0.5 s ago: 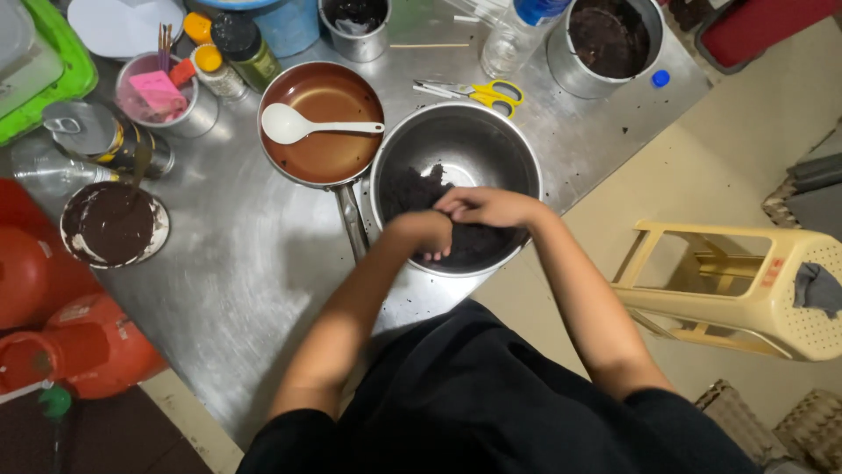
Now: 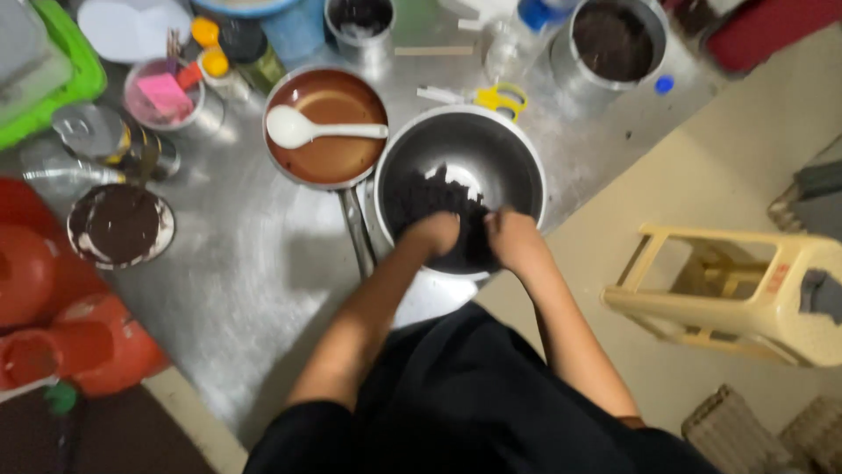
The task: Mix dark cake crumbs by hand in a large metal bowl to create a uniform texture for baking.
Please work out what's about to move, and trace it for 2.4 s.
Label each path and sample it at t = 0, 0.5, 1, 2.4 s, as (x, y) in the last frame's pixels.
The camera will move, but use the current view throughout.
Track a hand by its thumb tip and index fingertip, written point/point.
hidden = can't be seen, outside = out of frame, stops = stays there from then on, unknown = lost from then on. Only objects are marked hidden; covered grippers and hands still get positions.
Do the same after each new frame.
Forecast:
large metal mixing bowl: (460, 191) (459, 199) (460, 168) (459, 181)
dark cake crumbs: (445, 217) (440, 209) (441, 175) (444, 199)
left hand: (448, 235)/(451, 235) (443, 259)/(445, 263) (453, 222)/(450, 218) (395, 180)/(405, 172)
right hand: (491, 210)/(503, 215) (455, 229)/(451, 225) (478, 182)/(471, 171) (424, 222)/(414, 207)

